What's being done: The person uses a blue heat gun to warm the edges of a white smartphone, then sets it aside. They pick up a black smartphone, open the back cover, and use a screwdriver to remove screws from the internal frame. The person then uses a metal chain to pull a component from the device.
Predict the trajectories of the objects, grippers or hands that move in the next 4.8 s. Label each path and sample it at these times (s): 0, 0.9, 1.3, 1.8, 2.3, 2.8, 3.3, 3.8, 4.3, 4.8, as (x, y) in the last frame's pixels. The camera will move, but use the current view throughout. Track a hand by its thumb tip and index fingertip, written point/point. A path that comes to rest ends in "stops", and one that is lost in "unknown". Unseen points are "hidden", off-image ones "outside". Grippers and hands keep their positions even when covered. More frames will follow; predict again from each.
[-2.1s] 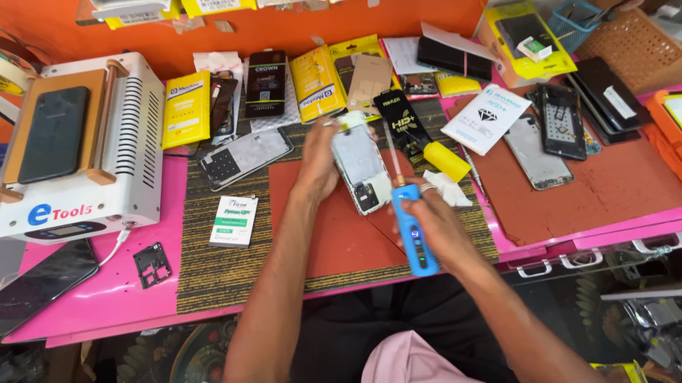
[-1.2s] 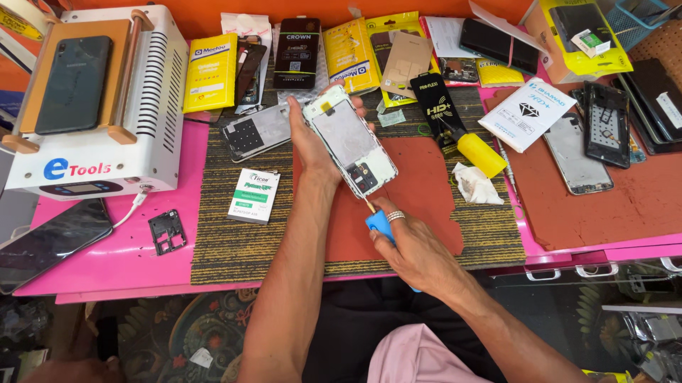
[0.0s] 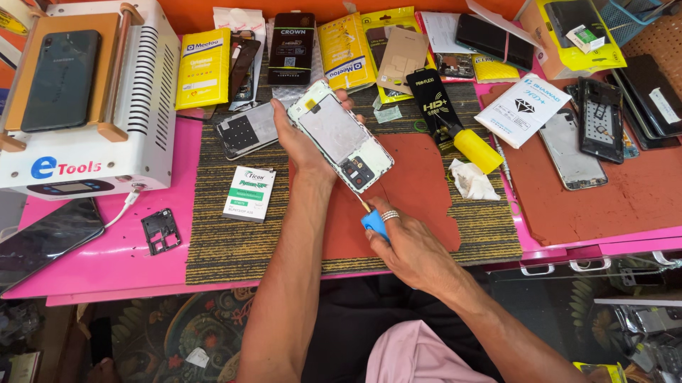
left hand: (270, 102)/(324, 81) (261, 101)/(323, 82) (269, 96)/(336, 79) (269, 97)/(338, 84) (268, 97)/(339, 83) (279, 95)/(351, 87) (262, 96)/(335, 78) (307, 94)/(337, 92) (272, 92)/(335, 93) (263, 93)/(330, 94)

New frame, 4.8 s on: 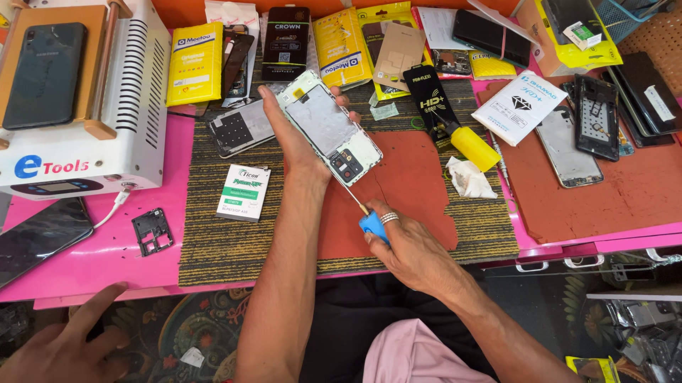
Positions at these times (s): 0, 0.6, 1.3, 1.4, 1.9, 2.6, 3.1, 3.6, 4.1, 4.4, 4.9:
white smartphone frame: (329, 128) (323, 127) (315, 124) (314, 125) (311, 124) (310, 123) (310, 123) (314, 123) (315, 124) (323, 126) (340, 129)
blue handheld tool with thin metal rod: (386, 245) (386, 244) (387, 246) (386, 247) (390, 248) (394, 250) (396, 249) (394, 250) (393, 250) (399, 252) (427, 230)
left hand: (254, 88)/(323, 90) (246, 88)/(317, 91) (235, 90)/(309, 91) (234, 90)/(308, 92) (230, 91)/(303, 90) (230, 88)/(303, 88) (230, 90)/(299, 87) (234, 87)/(307, 89) (234, 89)/(310, 90) (257, 86)/(317, 85) (324, 94)/(344, 79)
right hand: (369, 234)/(373, 202) (370, 236)/(373, 204) (370, 237)/(371, 204) (370, 239)/(372, 206) (373, 241)/(374, 207) (377, 245)/(378, 211) (377, 244)/(379, 212) (377, 245)/(378, 211) (377, 244)/(378, 212) (382, 238)/(385, 206) (417, 206)/(415, 178)

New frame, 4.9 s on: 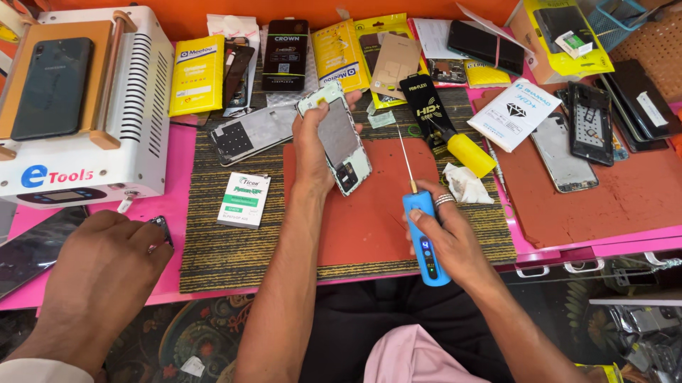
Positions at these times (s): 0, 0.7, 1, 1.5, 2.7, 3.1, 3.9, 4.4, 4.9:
white smartphone frame: (339, 138) (363, 88) (328, 104) (320, 100) (318, 103) (319, 103) (329, 101) (342, 106) (344, 107)
blue handheld tool with thin metal rod: (425, 236) (422, 234) (406, 224) (415, 208) (418, 211) (416, 211) (405, 204) (404, 195) (403, 195)
left hand: (323, 105)/(342, 90) (349, 117)/(344, 101) (352, 119)/(343, 98) (334, 120)/(362, 99) (334, 122)/(361, 102) (335, 122)/(363, 103) (344, 120)/(368, 99) (357, 129)/(377, 103) (361, 130)/(378, 105)
right hand: (415, 213)/(413, 185) (408, 216)/(411, 187) (393, 210)/(399, 179) (401, 196)/(410, 163) (402, 199)/(411, 168) (402, 201)/(409, 167) (390, 191)/(402, 157) (389, 183)/(400, 149) (388, 181)/(401, 149)

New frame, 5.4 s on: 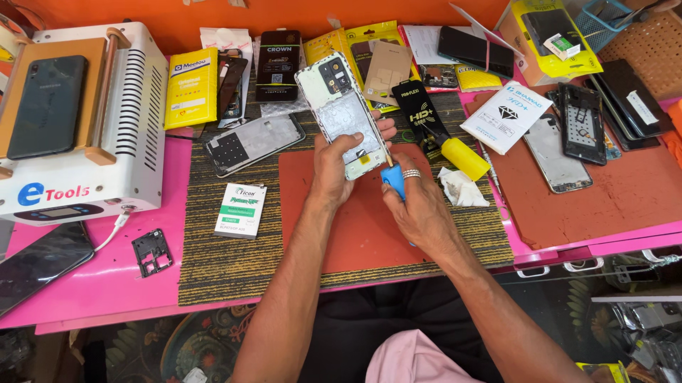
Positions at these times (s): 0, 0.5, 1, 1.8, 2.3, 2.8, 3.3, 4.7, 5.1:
white smartphone frame: (340, 116) (339, 115) (345, 125) (347, 129) (342, 129) (344, 131) (345, 132) (328, 210) (327, 208)
blue handheld tool with thin metal rod: (402, 200) (402, 196) (396, 196) (397, 203) (396, 202) (412, 210) (418, 206) (437, 202) (438, 201)
right hand: (385, 186)/(399, 152) (383, 184)/(396, 149) (381, 184)/(393, 153) (385, 187)/(395, 159) (383, 182)/(391, 153) (398, 190)/(397, 169) (407, 184)/(404, 167) (420, 213)/(399, 182) (421, 213)/(400, 180)

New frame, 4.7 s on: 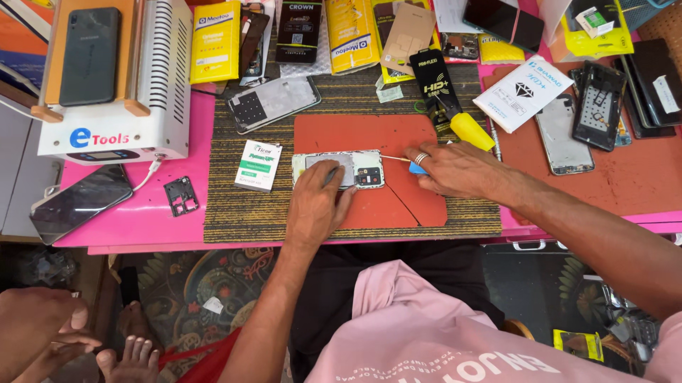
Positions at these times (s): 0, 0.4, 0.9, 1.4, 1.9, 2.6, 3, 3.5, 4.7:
white smartphone frame: (338, 170) (337, 168) (336, 167) (337, 166) (338, 167) (339, 167) (339, 167) (338, 168) (355, 142)
blue handheld tool with thin metal rod: (441, 171) (442, 170) (426, 166) (412, 162) (408, 162) (407, 160) (408, 160) (409, 162) (453, 242)
right hand: (424, 180)/(409, 149) (425, 180)/(409, 147) (408, 178)/(394, 145) (394, 174)/(378, 144) (388, 174)/(374, 146) (385, 174)/(371, 145) (389, 173)/(373, 145) (390, 174)/(374, 148) (437, 233)/(414, 214)

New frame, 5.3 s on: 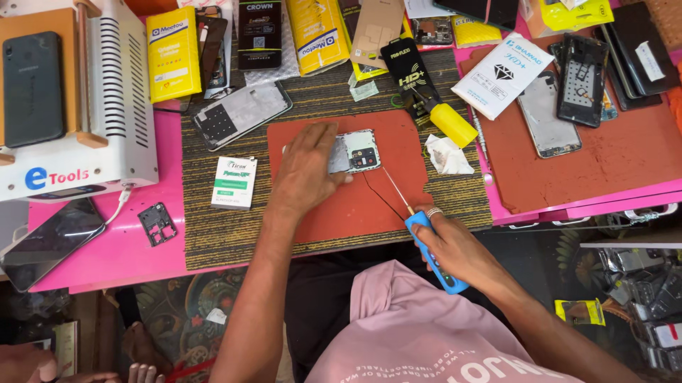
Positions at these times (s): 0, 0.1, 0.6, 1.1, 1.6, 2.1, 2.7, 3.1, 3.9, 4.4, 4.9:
white smartphone frame: (332, 155) (329, 156) (330, 153) (329, 153) (334, 161) (315, 98) (309, 107) (313, 108) (313, 111) (313, 111) hidden
blue handheld tool with thin metal rod: (435, 251) (432, 250) (434, 249) (434, 248) (437, 248) (386, 158) (381, 153) (392, 155) stops
left hand: (346, 179)/(331, 126) (345, 181)/(331, 122) (345, 182)/(330, 125) (346, 182)/(331, 125) (342, 178)/(329, 128) (305, 100)/(311, 74) (298, 99)/(319, 73) (303, 100)/(322, 77) stops
right hand: (415, 225)/(413, 220) (412, 225)/(413, 229) (412, 223)/(415, 229) (410, 224)/(414, 230) (411, 223)/(420, 231) (369, 142)/(370, 113) (362, 148)/(362, 111) (375, 151)/(375, 110) (372, 151)/(375, 115) stops

